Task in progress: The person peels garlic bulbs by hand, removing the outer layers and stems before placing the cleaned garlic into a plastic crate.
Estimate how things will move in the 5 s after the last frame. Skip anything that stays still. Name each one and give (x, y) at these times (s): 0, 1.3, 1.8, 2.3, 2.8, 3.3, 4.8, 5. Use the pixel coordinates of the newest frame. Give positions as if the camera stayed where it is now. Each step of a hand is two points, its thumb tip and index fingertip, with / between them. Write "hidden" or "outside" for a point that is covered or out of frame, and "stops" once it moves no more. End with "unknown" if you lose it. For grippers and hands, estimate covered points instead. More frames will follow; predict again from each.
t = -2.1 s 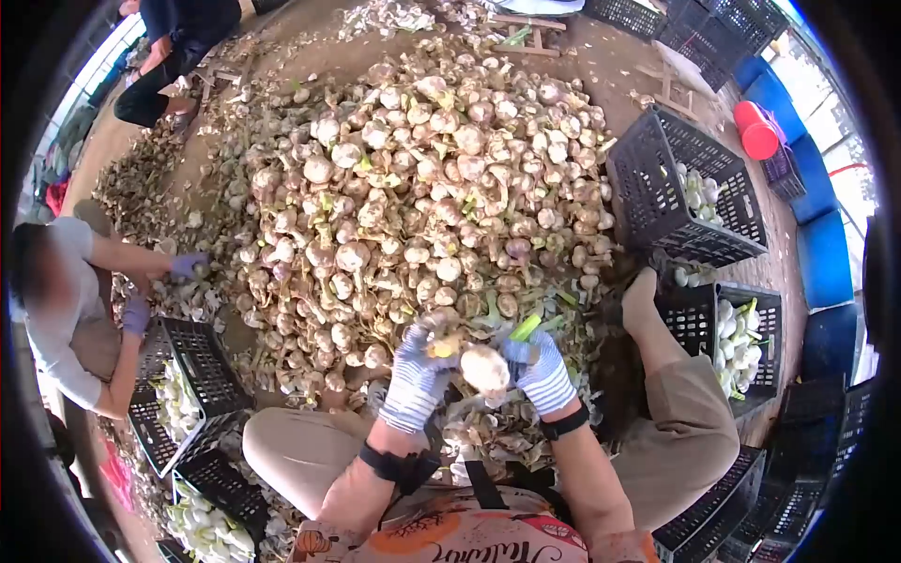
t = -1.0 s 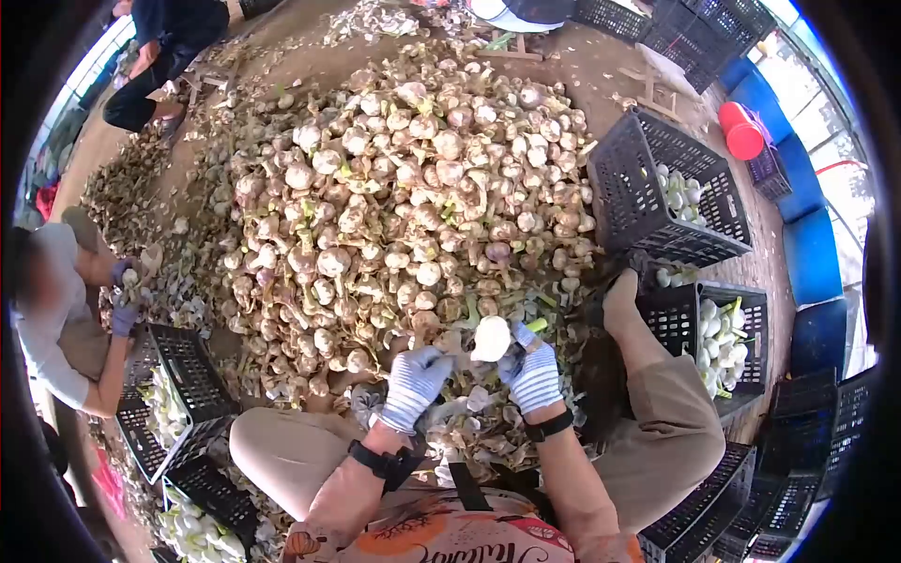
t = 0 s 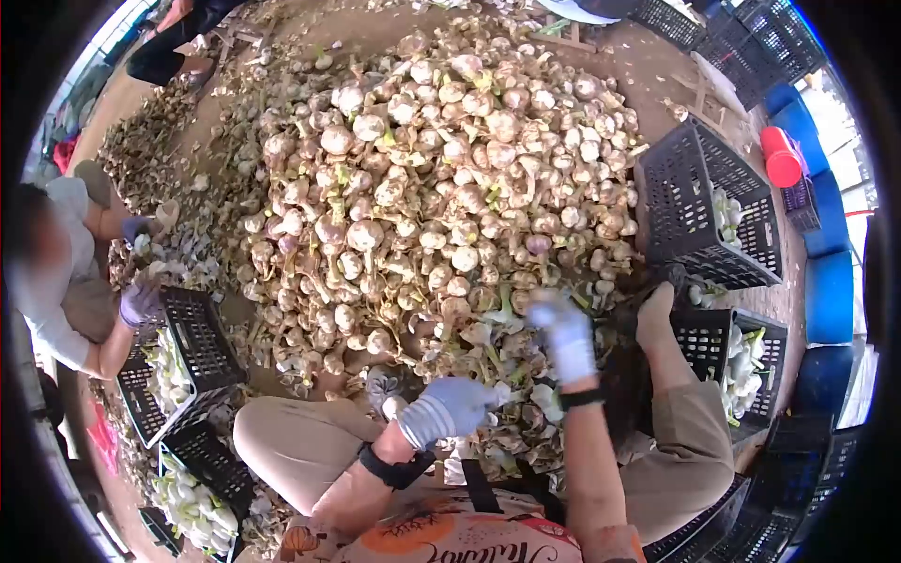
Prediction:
garlic bulb with green stem: hidden (515, 293) (525, 288) (496, 363) (511, 413) (516, 413) (522, 412) (552, 402)
left hand: (480, 409)/(488, 402) (449, 372)/(444, 360) (466, 360)/(462, 345) (486, 367)/(467, 318) (490, 390)/(472, 327) (488, 395)/(473, 323) (460, 350)/(452, 330) (453, 355)/(442, 329)
right hand: (538, 318)/(543, 299) (545, 419)/(545, 400) (517, 312)/(529, 298) (508, 341)/(507, 333) (505, 354)/(503, 348) (496, 358)/(498, 348) (516, 353)/(510, 348) (531, 344)/(530, 348)

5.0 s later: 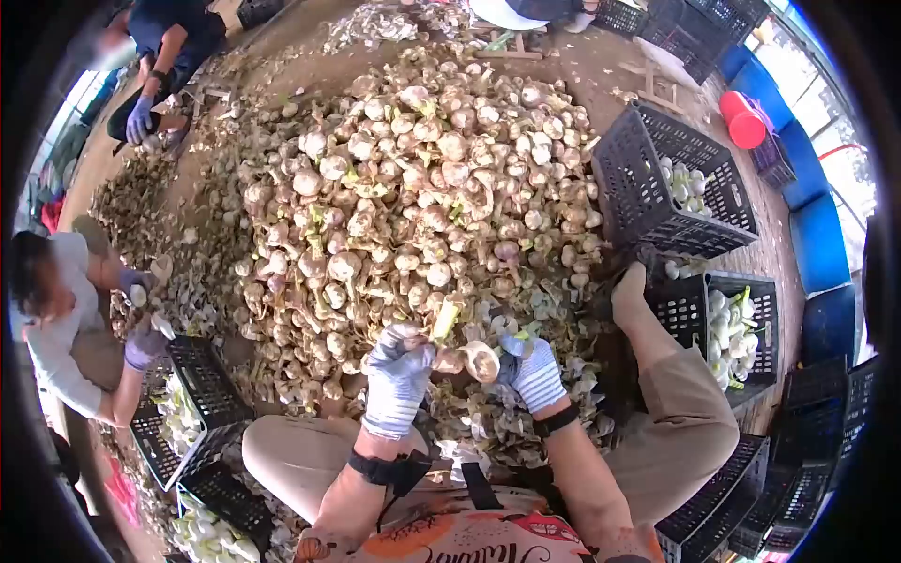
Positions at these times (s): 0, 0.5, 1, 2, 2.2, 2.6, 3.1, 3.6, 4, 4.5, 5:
garlic bulb with green stem: (480, 362) (509, 337) (610, 300) hidden hidden hidden hidden hidden hidden hidden hidden
garlic bulb with green stem: hidden hidden hidden (441, 334) (442, 340) (466, 365) (439, 366) (440, 388) (426, 382) (419, 368) (459, 379)
left hand: (422, 353)/(410, 331) (455, 389)/(451, 380) (483, 399)/(485, 398) (455, 339)/(433, 315) (463, 357)/(427, 315) (474, 377)/(461, 337) (430, 362)/(424, 334) (441, 390)/(434, 364) (406, 385)/(435, 368) (379, 351)/(444, 371) (431, 366)/(422, 340)
right hand: (502, 339)/(503, 343) (524, 320)/(526, 336) (624, 308)/(609, 299) (465, 353)/(465, 323) (475, 331)/(472, 322) (470, 341)/(468, 330) (459, 365)/(458, 333) (473, 381)/(464, 371) (455, 386)/(456, 365) (459, 368)/(458, 340) (479, 351)/(476, 350)

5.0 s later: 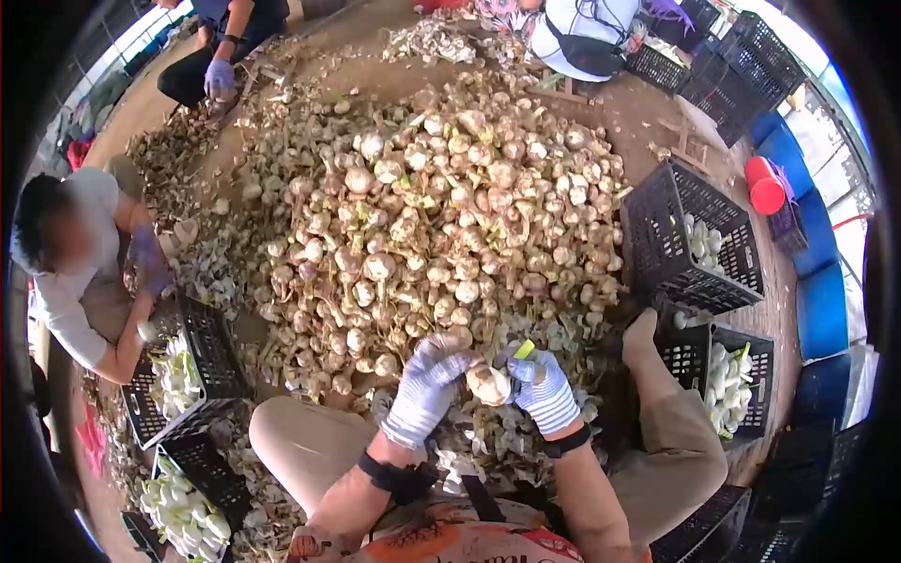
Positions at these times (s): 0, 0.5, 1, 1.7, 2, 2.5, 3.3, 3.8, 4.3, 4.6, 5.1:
garlic bulb with green stem: (489, 384) (509, 392) (528, 349) (517, 356) (521, 356) (512, 373) (521, 364) (514, 368) (534, 370) (748, 364) hidden
left hand: (468, 367)/(462, 343) (483, 381)/(487, 372) (475, 442)/(472, 433) (489, 391)/(497, 392) (506, 383)/(501, 372) (488, 361)/(489, 365) (498, 372)/(492, 348) (508, 383)/(495, 387) (489, 359)/(492, 364) (498, 423)/(497, 415) (471, 372)/(469, 356)
right hand: (509, 361)/(505, 361) (527, 369)/(519, 366) (552, 338)/(545, 339) (547, 343)/(532, 342) (547, 344)/(537, 345) (536, 353)/(521, 358) (551, 353)/(532, 353) (534, 363)/(529, 373) (565, 361)/(545, 353) (711, 357)/(707, 336) (491, 325)/(490, 324)

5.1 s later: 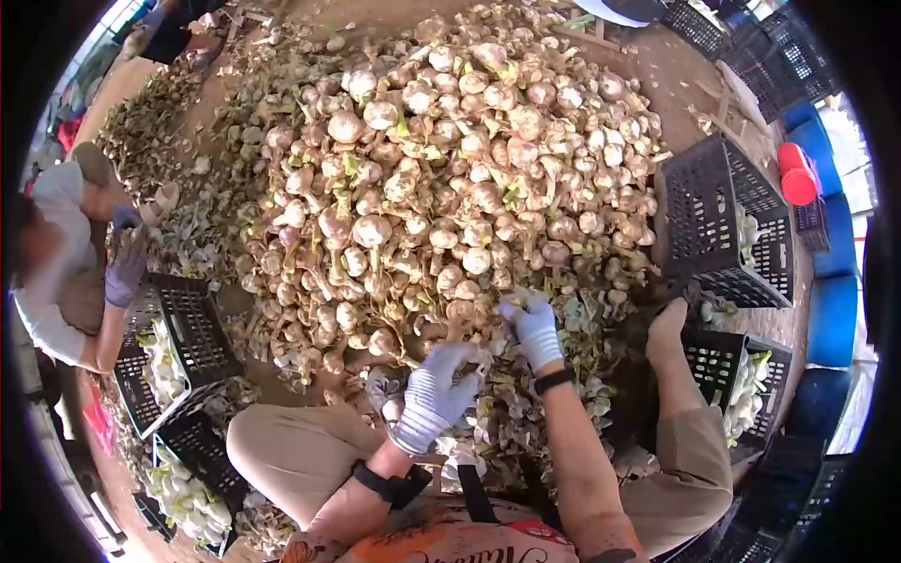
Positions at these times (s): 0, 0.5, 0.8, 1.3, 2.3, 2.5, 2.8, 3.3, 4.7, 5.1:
garlic bulb with green stem: (481, 342) (488, 378) (484, 381) (483, 371) (493, 381) (499, 396) (514, 379) (514, 380) (532, 375) hidden
left hand: (478, 379)/(477, 359) (506, 403)/(490, 356) (498, 400)/(490, 362) (483, 392)/(484, 357) (495, 392)/(492, 361) (470, 373)/(466, 354) (473, 396)/(465, 372) (493, 382)/(498, 379) (517, 399)/(506, 399) (504, 422)/(504, 413)
right hand: (504, 310)/(503, 307) (509, 360)/(504, 349) (506, 367)/(507, 348) (500, 384)/(503, 357) (521, 380)/(513, 358) (513, 381)/(511, 366) (521, 363)/(523, 356) (535, 370)/(532, 360) (559, 361)/(539, 350) (715, 366)/(712, 334)

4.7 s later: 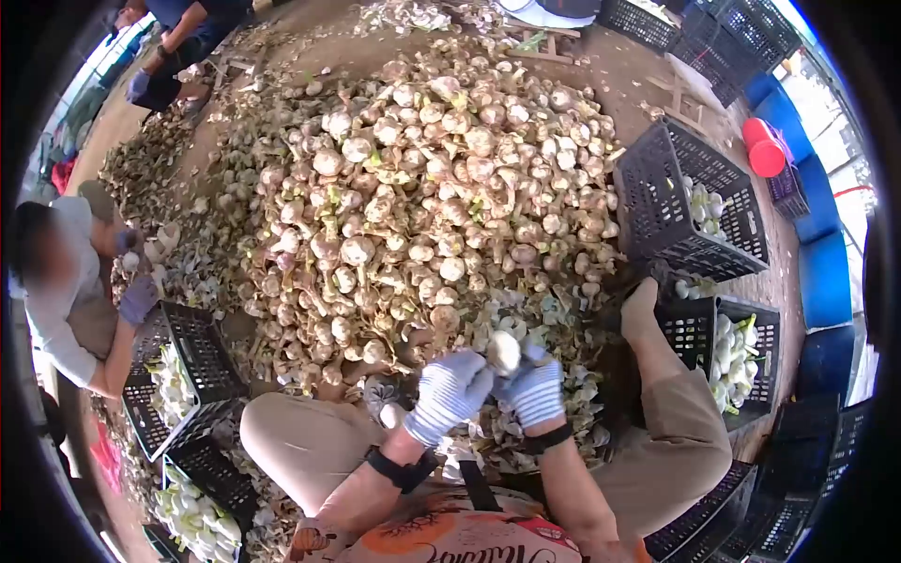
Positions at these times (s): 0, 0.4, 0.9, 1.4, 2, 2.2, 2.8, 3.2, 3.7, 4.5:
large garlic bulb with stem: (445, 318) (445, 318) (442, 317) (460, 366) (444, 352) (455, 359) (450, 361) (445, 358) (448, 378) (492, 360)
left hand: (489, 370)/(480, 372) (483, 398)/(483, 392) (439, 352)/(426, 320) (464, 383)/(461, 343) (450, 370)/(448, 332) (463, 382)/(453, 334) (437, 358)/(446, 327) (453, 363)/(444, 335) (423, 346)/(459, 355) (449, 353)/(440, 334)
right hand: (527, 339)/(509, 333) (678, 321)/(669, 292) (459, 301)/(457, 305) (475, 340)/(472, 332) (478, 351)/(480, 342) (472, 339)/(469, 331) (484, 356)/(483, 332) (478, 364)/(473, 353) (491, 365)/(479, 347) (512, 337)/(503, 333)

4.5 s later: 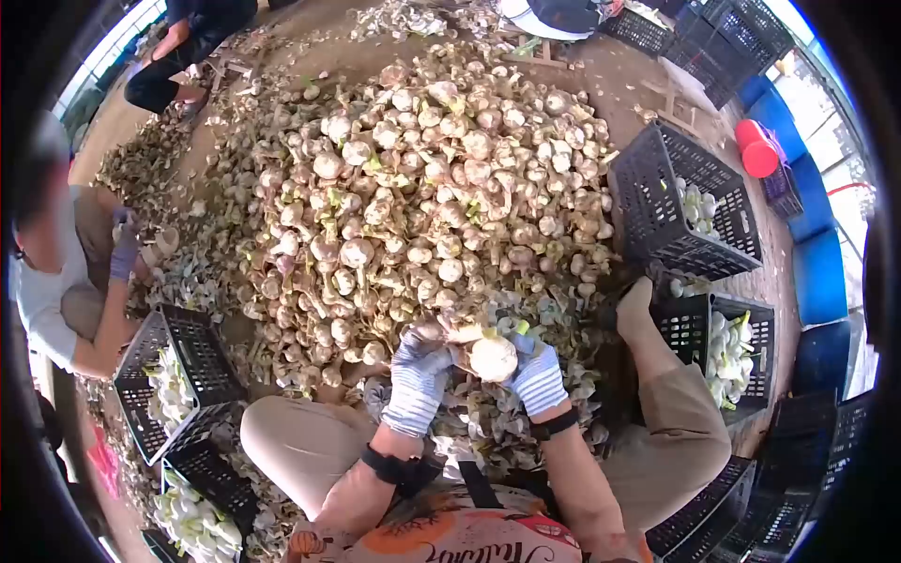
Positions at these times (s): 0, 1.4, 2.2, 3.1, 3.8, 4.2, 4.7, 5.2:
small garlic bulb: hidden (449, 247) (451, 344) (454, 362) (456, 357) (445, 358) (454, 355) (484, 356)
left hand: (450, 351)/(441, 333) (473, 382)/(470, 365) (462, 359)/(445, 328) (459, 381)/(454, 344) (444, 351)/(460, 340) (448, 359)/(451, 348) (446, 347)/(462, 345) (431, 354)/(418, 341)
right hand: (512, 334)/(503, 331) (441, 293)/(438, 267) (474, 334)/(477, 325) (472, 360)/(475, 332) (466, 367)/(478, 324) (470, 370)/(468, 347) (498, 343)/(499, 325) (502, 339)/(493, 343)

